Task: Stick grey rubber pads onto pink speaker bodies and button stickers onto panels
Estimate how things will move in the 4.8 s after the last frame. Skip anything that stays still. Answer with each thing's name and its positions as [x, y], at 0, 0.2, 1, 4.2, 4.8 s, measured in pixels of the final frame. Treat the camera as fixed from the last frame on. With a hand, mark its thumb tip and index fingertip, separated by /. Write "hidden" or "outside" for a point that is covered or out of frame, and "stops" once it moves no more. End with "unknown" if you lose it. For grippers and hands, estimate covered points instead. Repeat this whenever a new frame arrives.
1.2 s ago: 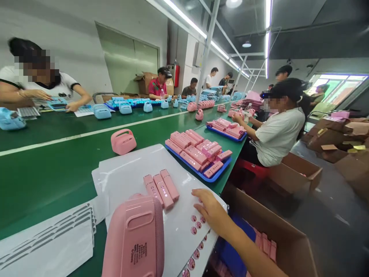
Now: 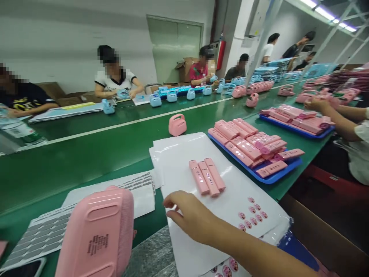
pink speaker body: hidden hidden [44, 244] [76, 272] [58, 276]
grey rubber pad: hidden hidden hidden [46, 261] [68, 246]
grey rubber pad: hidden hidden hidden [87, 207] [62, 274]
right hand: [170, 211]/[164, 208] [121, 218]/[119, 220] [120, 221]/[115, 232] [55, 245]/[92, 214] [73, 268]/outside

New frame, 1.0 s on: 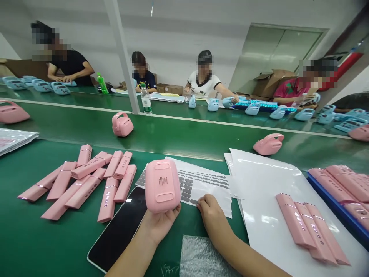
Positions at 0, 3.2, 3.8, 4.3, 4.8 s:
pink speaker body: [162, 185] [190, 224] [183, 218] [186, 215] [187, 215]
grey rubber pad: hidden [204, 209] [188, 201] [194, 200] [198, 202]
grey rubber pad: hidden [230, 187] [217, 227] [197, 248] [197, 246]
left hand: [165, 195]/[164, 188] [187, 199]/[190, 207] [188, 206]/[177, 219] [186, 201]/[192, 194] [186, 200]/[192, 198]
right hand: [201, 203]/[196, 210] [213, 202]/[228, 194] [225, 230]/[220, 237] [211, 246]/[205, 252] [208, 241]/[203, 248]

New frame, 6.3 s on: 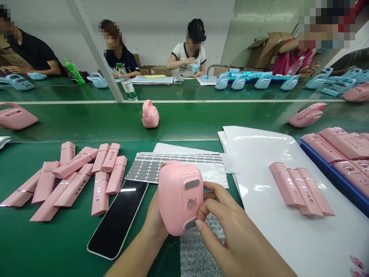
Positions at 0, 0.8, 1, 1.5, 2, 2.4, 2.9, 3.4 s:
pink speaker body: [180, 198] [178, 196] [177, 197] [190, 210] [202, 136] [208, 95] [218, 103] [218, 103]
pink speaker body: [150, 115] [150, 115] [150, 115] [150, 115] [150, 115] [150, 115] [150, 115] [177, 109]
grey rubber pad: [192, 184] [183, 176] [182, 180] [196, 192] hidden hidden hidden hidden
grey rubber pad: [190, 225] [181, 221] [180, 224] [191, 241] hidden hidden hidden hidden
left hand: [178, 180]/[184, 183] [179, 192]/[184, 195] [173, 186]/[182, 193] [188, 193]/[193, 196] unknown
right hand: [204, 222]/[200, 229] [186, 210]/[190, 176] [189, 208]/[191, 177] [204, 189]/[199, 167] [201, 166]/[195, 169] [187, 176]/[178, 170] [194, 170]/[187, 161] [222, 149]/[229, 139]

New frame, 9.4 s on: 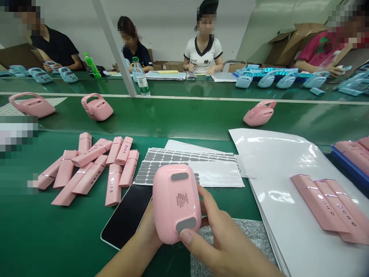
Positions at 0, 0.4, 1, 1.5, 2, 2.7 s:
pink speaker body: [176, 203] [175, 203] [177, 197] [180, 196] [185, 194] [188, 202]
grey rubber pad: [179, 176] [177, 177] [179, 170] [184, 171] [197, 169] [204, 179]
grey rubber pad: [186, 225] [184, 225] [186, 213] [193, 214] [201, 207] [204, 223]
left hand: [174, 184]/[179, 188] [182, 200]/[181, 199] [180, 195]/[182, 191] [179, 191]/[180, 190] [179, 192]/[179, 193] [183, 190]/[186, 192]
right hand: [181, 233]/[185, 182] [187, 226]/[186, 185] [186, 217]/[187, 181] [191, 218]/[189, 188] [211, 212]/[197, 209] [209, 217]/[207, 226]

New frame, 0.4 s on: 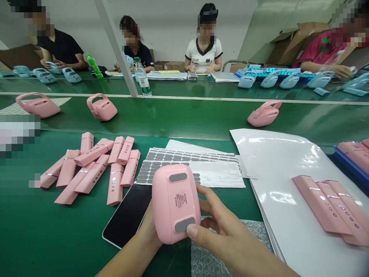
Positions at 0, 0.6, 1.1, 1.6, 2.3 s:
pink speaker body: [176, 203] [177, 197] [181, 196] [185, 194] [188, 202]
grey rubber pad: [178, 177] [180, 170] [185, 171] [198, 169] [204, 179]
grey rubber pad: [184, 225] [187, 213] [193, 214] [201, 207] [204, 222]
left hand: [182, 200]/[182, 199] [181, 195]/[183, 191] [180, 190]/[181, 190] [180, 191]/[180, 193] [183, 190]/[187, 192]
right hand: [187, 226]/[187, 185] [187, 216]/[188, 181] [191, 218]/[190, 188] [211, 212]/[198, 209] [210, 216]/[208, 226]

